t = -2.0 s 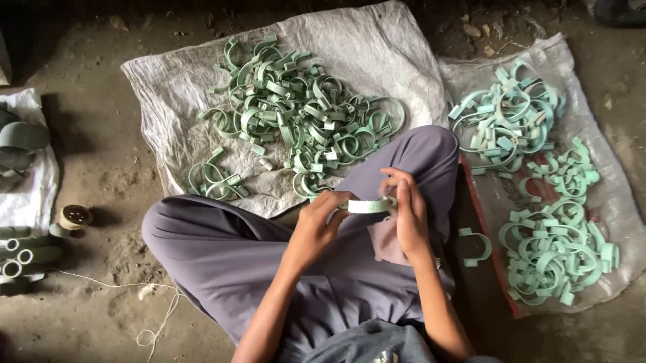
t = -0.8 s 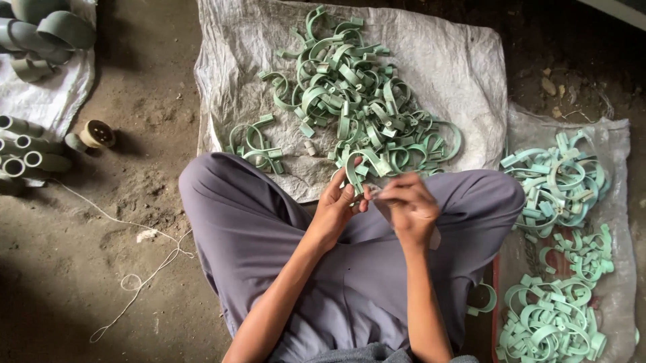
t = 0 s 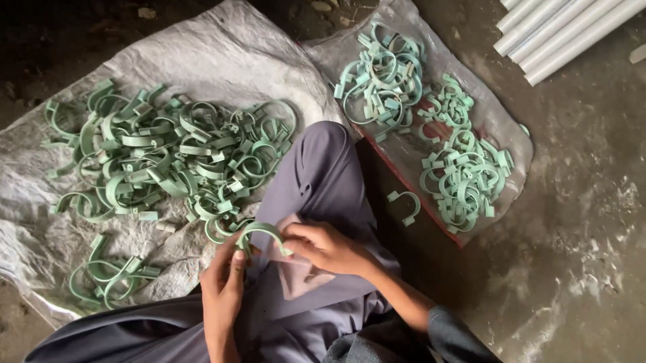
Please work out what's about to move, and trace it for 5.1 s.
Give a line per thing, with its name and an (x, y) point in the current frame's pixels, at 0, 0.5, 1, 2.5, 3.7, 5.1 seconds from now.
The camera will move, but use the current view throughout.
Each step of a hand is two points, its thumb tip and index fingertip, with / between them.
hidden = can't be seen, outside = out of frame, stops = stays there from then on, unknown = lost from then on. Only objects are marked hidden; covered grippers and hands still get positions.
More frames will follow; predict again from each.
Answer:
pinkish-brown cloth: (301, 270) (394, 205) (423, 183) (188, 254) (155, 255) (199, 243)
mint green pipe clamp: (407, 206) (407, 206) (407, 206) (217, 216) (170, 230) (175, 225)
left hand: (240, 253)/(245, 233) (239, 237)/(240, 219) (240, 236)/(242, 219) (152, 280)/(159, 249) (131, 285)/(143, 264) (139, 269)/(147, 250)
right hand: (286, 245)/(290, 250) (414, 182)/(407, 184) (422, 172)/(432, 172) (157, 234)/(163, 228) (143, 247)/(141, 227) (182, 212)/(178, 208)

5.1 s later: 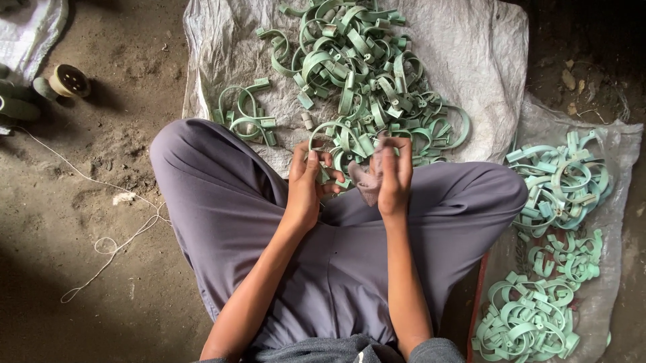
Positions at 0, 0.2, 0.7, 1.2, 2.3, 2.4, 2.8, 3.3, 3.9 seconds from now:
pinkish-brown cloth: (367, 177) (364, 170) (363, 179) (362, 174) hidden hidden hidden (385, 171) (385, 172)
mint green pipe clamp: (330, 139) (331, 139) (342, 141) (353, 153) (351, 160) (353, 160) (359, 160) stops
left hand: (311, 151)/(322, 143) (312, 152)/(323, 144) (324, 157)/(334, 142) (340, 168)/(345, 147) (344, 171)/(352, 153) (346, 172)/(354, 153) (347, 174)/(355, 155) stops
right hand: (389, 147)/(380, 139) (374, 147)/(379, 138) (386, 140)/(374, 159) (382, 145)/(380, 141) (365, 161)/(351, 162) (371, 158)/(359, 158) (383, 151)/(374, 151) (377, 152)/(367, 149) (375, 151)/(366, 147)

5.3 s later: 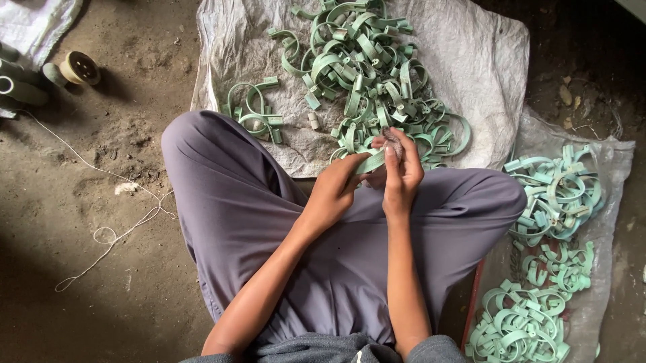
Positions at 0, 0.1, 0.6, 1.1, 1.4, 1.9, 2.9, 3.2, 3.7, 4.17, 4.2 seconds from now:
pinkish-brown cloth: (384, 161) (383, 167) (359, 166) (375, 162) (366, 167) (427, 157) (402, 159) (395, 160) (426, 154) (415, 141) (413, 140)
mint green pipe clamp: (371, 161) (370, 161) (338, 126) (355, 147) (348, 141) (337, 145) (370, 166) (376, 166) (330, 137) (337, 152) (337, 151)
left hand: (366, 172)/(371, 153) (365, 172)/(372, 148) (337, 144)/(338, 133) (356, 161)/(352, 142) (351, 167)/(350, 145) (357, 169)/(364, 160) (383, 202)/(382, 205) (382, 196)/(391, 194) (312, 137)/(319, 120) (314, 141)/(333, 126) (313, 140)/(333, 126)
right hand: (390, 146)/(392, 130) (394, 146)/(396, 131) (351, 162)/(352, 149) (385, 149)/(383, 138) (370, 158)/(361, 157) (390, 154)/(374, 162) (398, 167)/(367, 167) (412, 147)/(386, 152) (449, 127)/(445, 116) (426, 132)/(428, 124) (423, 135)/(424, 127)

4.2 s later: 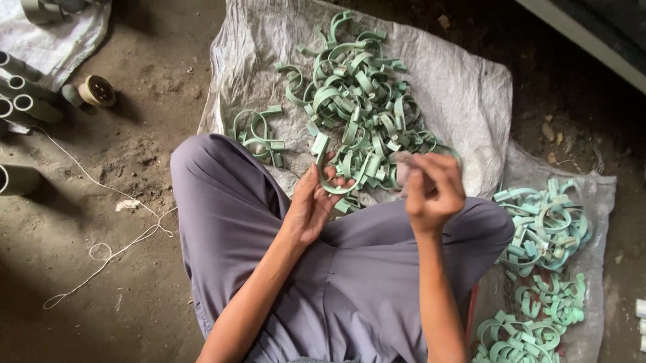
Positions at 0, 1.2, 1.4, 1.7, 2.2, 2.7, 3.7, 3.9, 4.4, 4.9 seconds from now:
pinkish-brown cloth: (406, 167) outside outside outside (505, 263) (365, 207) (343, 195) (336, 213) (341, 208) (379, 109)
mint green pipe clamp: (336, 175) (501, 357) outside hidden hidden hidden hidden hidden hidden hidden
mint green pipe clamp: (256, 134) (256, 134) (256, 134) (256, 134) (256, 134) (254, 141) (358, 115) (333, 92) (330, 86) (343, 101)
left hand: (315, 165)/(333, 153) (428, 285)/(427, 261) (431, 274)/(427, 239) (418, 265)/(407, 211) (387, 255)/(407, 221) (249, 141)/(250, 138) (343, 120)/(349, 121) (320, 105)/(329, 105) (319, 105)/(319, 89) (329, 123)/(324, 104)
right hand: (415, 164)/(416, 156) outside outside outside (515, 262)/(510, 238) (370, 154)/(359, 147) (381, 157)/(377, 142) (349, 167)/(348, 160) (364, 208)/(358, 199) (400, 146)/(393, 122)

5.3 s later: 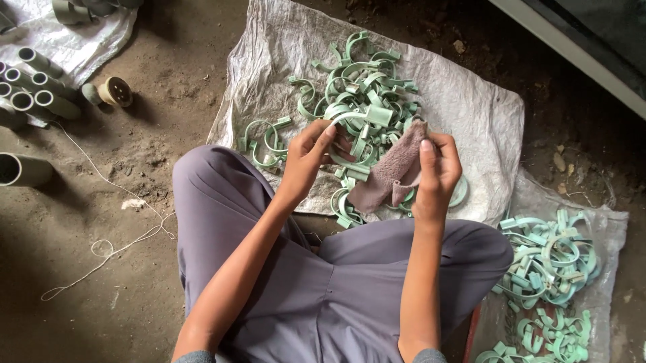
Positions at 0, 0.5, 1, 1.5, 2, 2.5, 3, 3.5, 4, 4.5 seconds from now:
pinkish-brown cloth: (392, 169) (405, 155) (408, 157) (389, 171) (406, 149) (418, 148) (401, 162) (393, 150) (437, 146) (388, 148)
mint green pipe clamp: (355, 125) (373, 145) (378, 144) (374, 134) (371, 148) (384, 157) (375, 154) (334, 111) (380, 94) (359, 121)
left hand: (333, 126)/(348, 130) (369, 156)/(369, 140) (364, 159)/(366, 143) (358, 151)/(360, 139) (366, 162)/(379, 163) (374, 168)/(383, 169) (368, 167)/(368, 148) (308, 116)/(324, 110) (350, 95)/(360, 97) (332, 112)/(342, 118)
right hand: (426, 142)/(420, 141) (388, 144)/(397, 145) (417, 137)/(421, 138) (418, 143)/(417, 143) (414, 143)/(404, 148) (447, 139)/(439, 144) (399, 153)/(397, 147) (411, 123)/(412, 118) (449, 119)/(446, 115) (384, 142)/(378, 134)

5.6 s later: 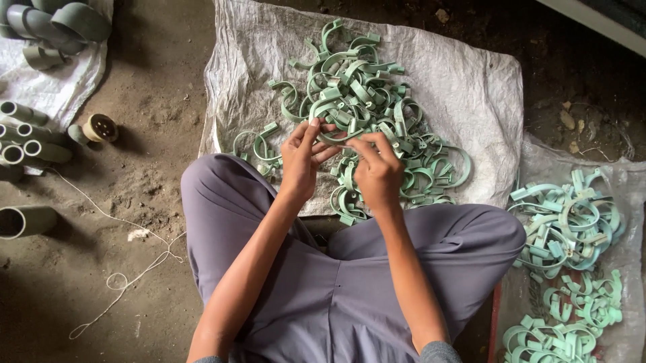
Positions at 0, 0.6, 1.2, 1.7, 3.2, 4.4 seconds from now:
pinkish-brown cloth: hidden (360, 167) (409, 151) (370, 147) (356, 148) (380, 162)
mint green pipe clamp: (338, 127) (342, 131) (373, 140) (357, 146) (352, 157) (358, 174)
left hand: (316, 121)/(325, 120) (321, 123)/(336, 124) (365, 160)/(362, 141) (360, 156)/(359, 138) (363, 167)/(359, 163) (350, 190)/(353, 178)
right hand: (363, 148)/(349, 146) (376, 135)/(372, 131) (419, 129)/(415, 121) (373, 141)/(368, 130) (375, 148)/(364, 137) (384, 165)/(382, 164)

